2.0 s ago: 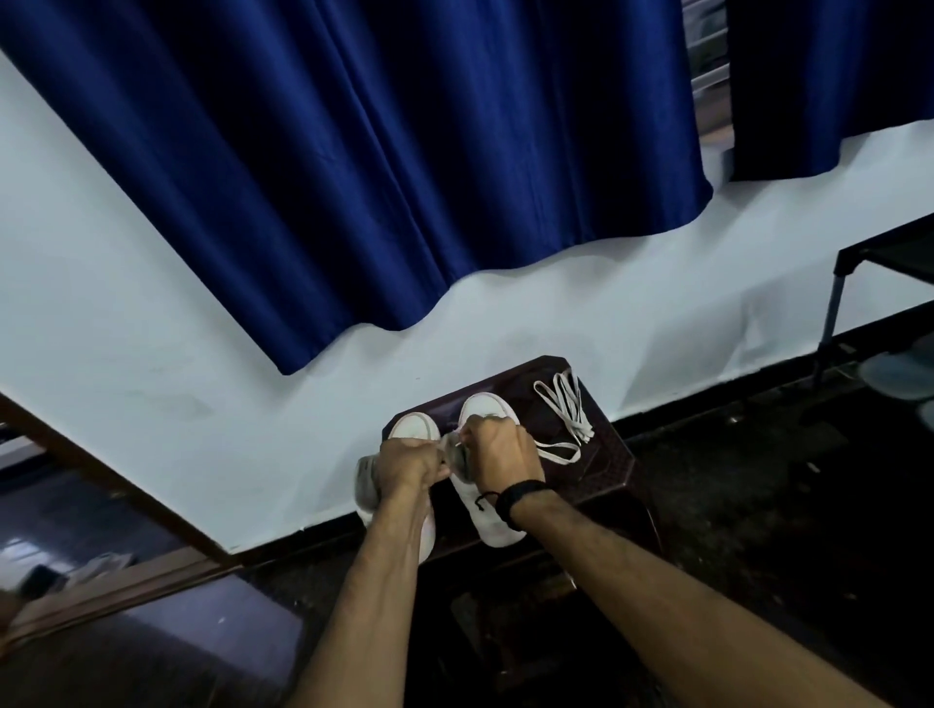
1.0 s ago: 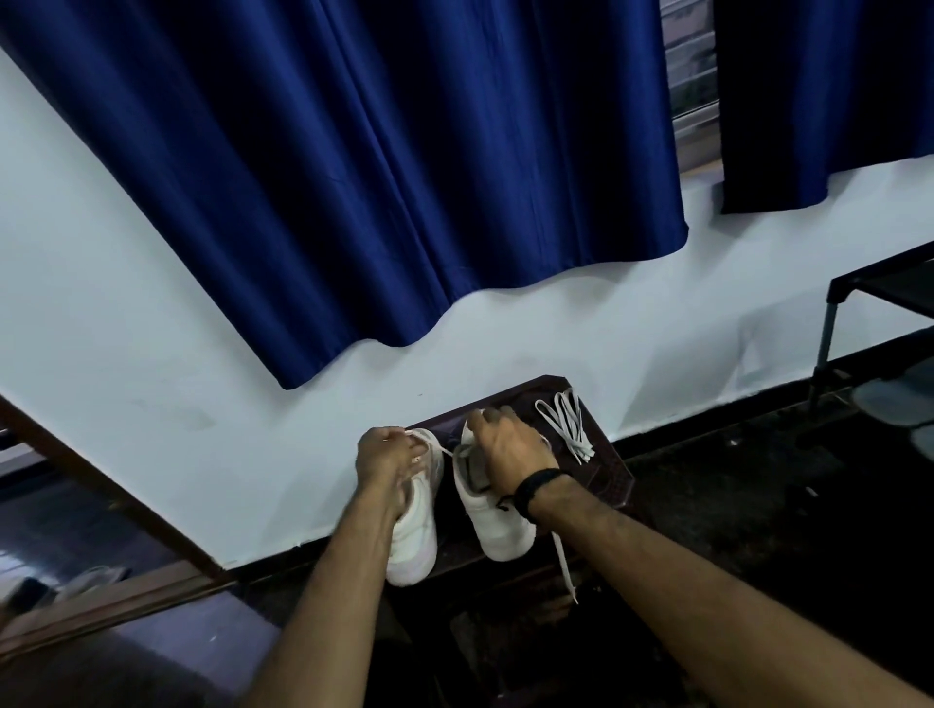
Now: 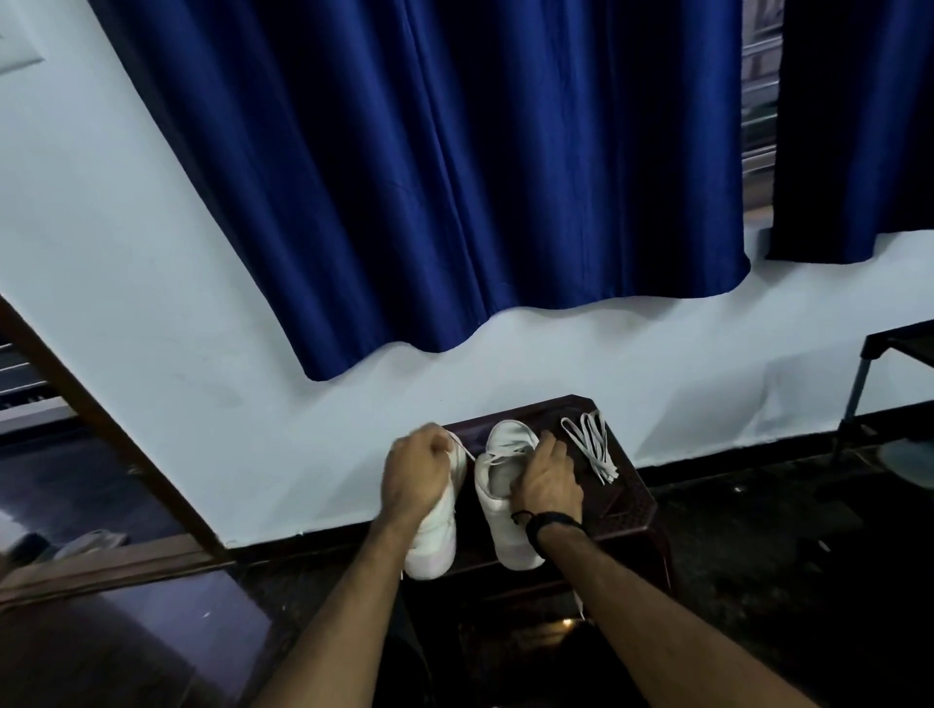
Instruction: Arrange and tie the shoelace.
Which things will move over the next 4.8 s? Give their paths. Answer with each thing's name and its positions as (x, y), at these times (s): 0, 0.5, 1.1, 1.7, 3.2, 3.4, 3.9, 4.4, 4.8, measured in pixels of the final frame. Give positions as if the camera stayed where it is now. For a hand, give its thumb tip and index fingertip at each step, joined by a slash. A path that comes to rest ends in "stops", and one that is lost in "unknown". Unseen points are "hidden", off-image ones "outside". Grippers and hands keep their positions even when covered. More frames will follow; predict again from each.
white shoelace: (489, 450) (509, 451) (513, 454) (500, 454) (495, 393) (494, 391) (500, 380) (504, 400) (506, 396)
left hand: (434, 449)/(452, 453) (497, 475)/(474, 443) (484, 467)/(468, 468) (429, 332)/(434, 336) (476, 250)/(476, 270) (471, 243)/(474, 263) (411, 282)/(426, 287) (447, 398)/(433, 366) (505, 378)/(528, 385)
right hand: (533, 468)/(543, 439) (541, 443)/(540, 434) (549, 453)/(546, 447) (524, 341)/(514, 350) (468, 284)/(481, 292) (473, 319)/(464, 336) (502, 350)/(488, 373) (490, 360)/(475, 363) (516, 349)/(486, 354)

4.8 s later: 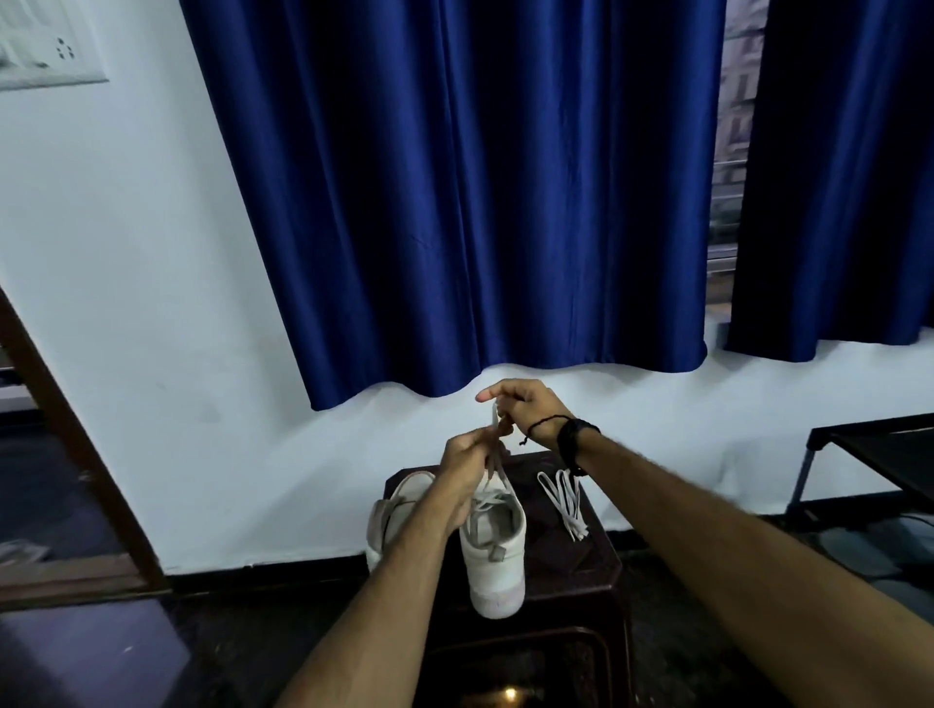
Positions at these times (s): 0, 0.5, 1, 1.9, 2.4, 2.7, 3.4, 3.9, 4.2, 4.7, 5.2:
white sneaker: (495, 546) (495, 546) (495, 546) (495, 546) (495, 546) (507, 547) (504, 543) (503, 523) (510, 517) stops
white shoelace: (496, 445) (498, 444) (483, 467) (494, 466) (498, 503) (486, 500) (487, 504) (493, 493) (504, 483) (507, 485) (499, 490)
white shoelace: (565, 502) (565, 502) (565, 502) (565, 502) (565, 502) (565, 502) (565, 502) (565, 502) (565, 502) (567, 496) (513, 455)
left hand: (498, 428)/(517, 437) (505, 443)/(511, 448) (490, 440)/(475, 447) (508, 525)/(490, 514) (481, 512)/(484, 508) (471, 515)/(472, 517) (478, 521)/(483, 518) (485, 512)/(489, 517) (487, 503)/(492, 506) (498, 498)/(497, 484) (500, 431)/(493, 436)
right hand: (511, 403)/(482, 404) (501, 405)/(487, 403) (479, 450)/(474, 440) (488, 442)/(485, 440) (515, 525)/(513, 515) (495, 525)/(495, 515) (491, 535)/(494, 523) (489, 527)/(495, 483) (556, 514)/(586, 500) (578, 501)/(574, 498) (515, 419)/(516, 423)

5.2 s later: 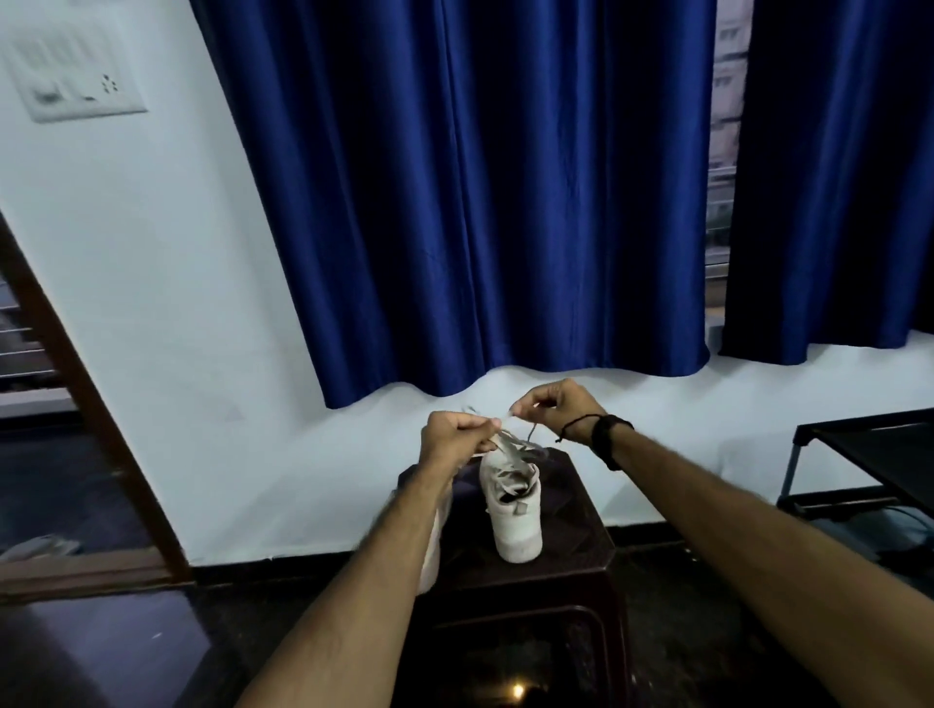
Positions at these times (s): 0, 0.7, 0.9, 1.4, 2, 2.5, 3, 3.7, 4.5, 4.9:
white sneaker: (433, 540) (433, 540) (433, 540) (433, 540) (409, 519) (414, 513) (418, 508) (419, 510) (428, 539) (429, 539)
white shoelace: (511, 442) (493, 357) (471, 430) (432, 418) (430, 444) (413, 460) (410, 465) (401, 468) (417, 479) (418, 479)
left hand: (501, 424)/(494, 429) (410, 405)/(426, 388) (413, 406)/(432, 382) (414, 416)/(403, 424) (414, 468)/(395, 482) (404, 512)/(399, 503) (404, 529)/(403, 492) (399, 521)/(398, 479) (410, 509)/(414, 500) (408, 510)/(414, 503)
right hand: (514, 414)/(515, 417) (504, 342)/(501, 360) (494, 404)/(495, 382) (439, 413)/(439, 425) (434, 449)/(429, 451) (422, 463)/(419, 462) (428, 461)/(424, 462) (407, 468)/(403, 469) (422, 486)/(438, 483) (422, 487)/(435, 483)

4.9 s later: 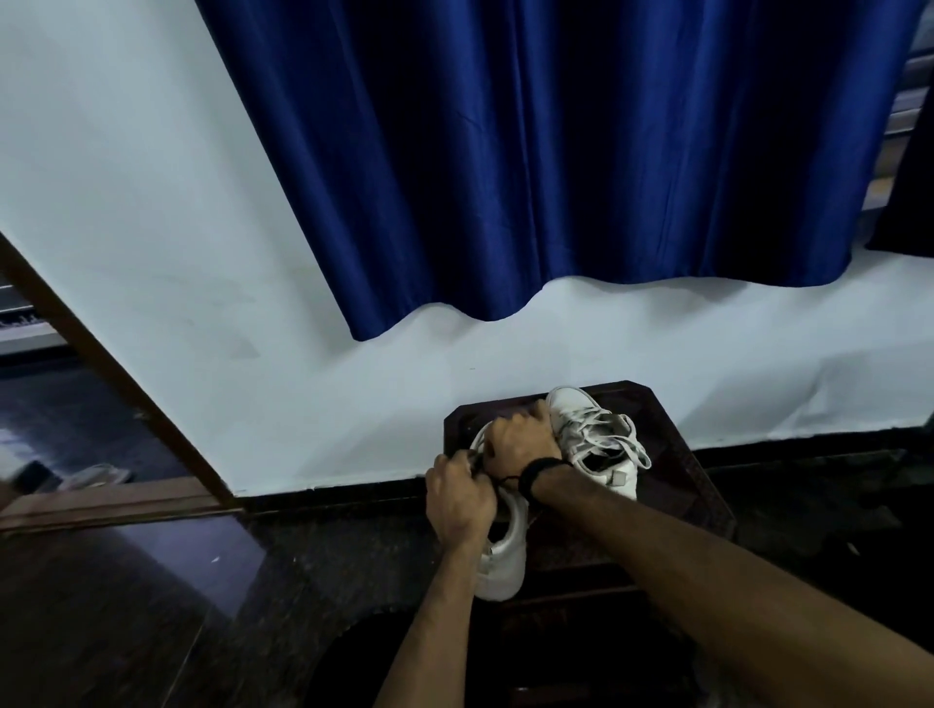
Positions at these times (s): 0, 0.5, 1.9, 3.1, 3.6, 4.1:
white shoelace: (482, 445) (480, 449) (512, 344) (492, 307) (595, 397) (544, 450)
left hand: (468, 476)/(474, 464) (464, 472)/(461, 446) (457, 386)/(484, 402) (584, 382)/(612, 393) (529, 419)/(532, 456) (543, 413)/(525, 439)
right hand: (483, 447)/(498, 439) (485, 438)/(488, 441) (520, 336)/(530, 352) (504, 223)/(500, 254) (647, 311)/(632, 317) (530, 450)/(501, 417)

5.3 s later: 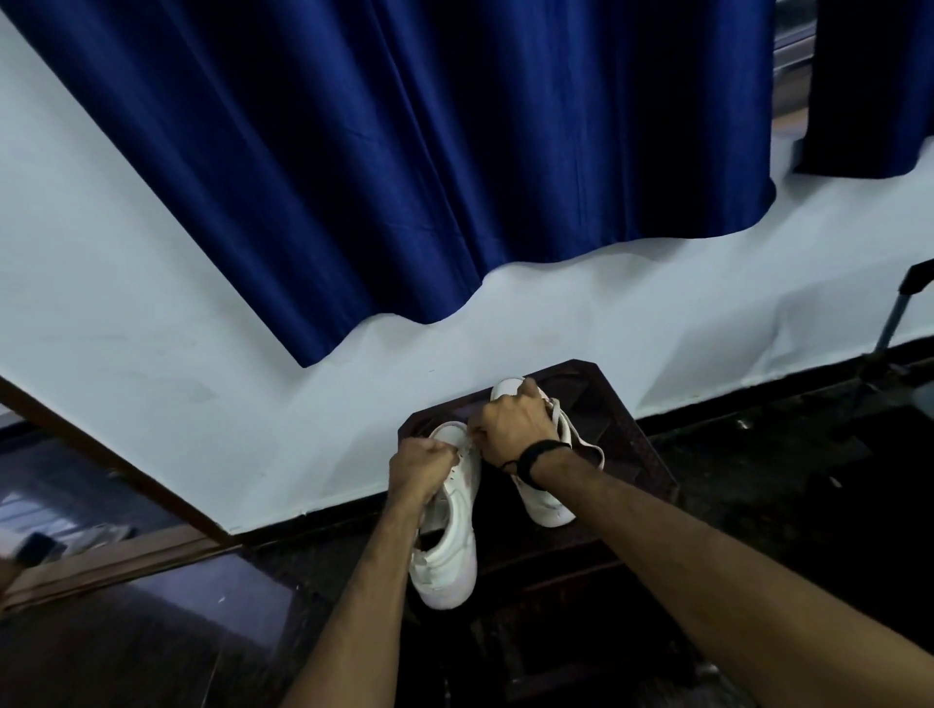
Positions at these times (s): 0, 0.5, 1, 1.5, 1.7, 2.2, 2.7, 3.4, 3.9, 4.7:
white sneaker: (445, 518) (446, 518) (447, 519) (446, 518) (446, 520) (438, 529) (437, 535) (437, 528) stops
white shoelace: (470, 444) (468, 450) (464, 453) (461, 454) (461, 454) (438, 448) (436, 460) (433, 454) (420, 452) (408, 452)
left hand: (456, 456)/(463, 456) (456, 462)/(457, 472) (452, 465)/(461, 453) (461, 470)/(458, 465) (443, 467)/(455, 474) (431, 462)/(435, 462) (425, 453)/(424, 455) (419, 475)/(410, 470) (393, 473)/(397, 468) (374, 460)/(354, 482)
right hand: (480, 427)/(478, 429) (482, 429)/(482, 432) (477, 431)/(473, 438) (471, 443)/(468, 445) (466, 442)/(470, 441) (435, 444)/(441, 433) (420, 486)/(432, 454) (438, 461)/(432, 462) (431, 453)/(431, 452) (421, 497)/(428, 495)

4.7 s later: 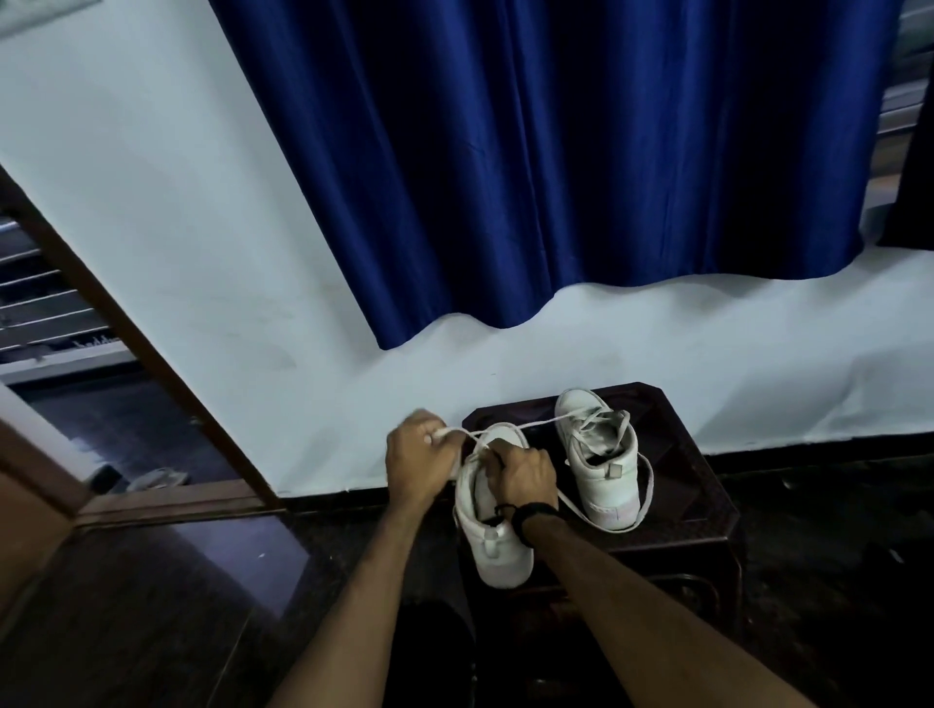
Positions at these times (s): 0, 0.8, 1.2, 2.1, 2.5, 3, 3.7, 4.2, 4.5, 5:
white sneaker: (492, 508) (501, 508) (493, 511) (504, 521) (508, 529) stops
white shoelace: (489, 435) (510, 437) (487, 432) (491, 425) (492, 423) (497, 416) stops
left hand: (458, 437)/(439, 453) (495, 455)/(492, 457) (461, 409)/(471, 425) (481, 424)/(494, 428) (468, 420)/(479, 424) (486, 427)/(497, 424) (495, 429)/(500, 422) (496, 428)/(498, 415) (497, 430)/(499, 417) (503, 435)/(503, 423)
right hand: (487, 481)/(496, 480) (504, 441)/(504, 435) (493, 441)/(495, 449) (493, 446)/(493, 437) (488, 428)/(487, 417) (495, 423)/(496, 424) (503, 420)/(502, 417) (502, 418)/(500, 416) (499, 414)/(496, 416) (498, 406)/(494, 406)

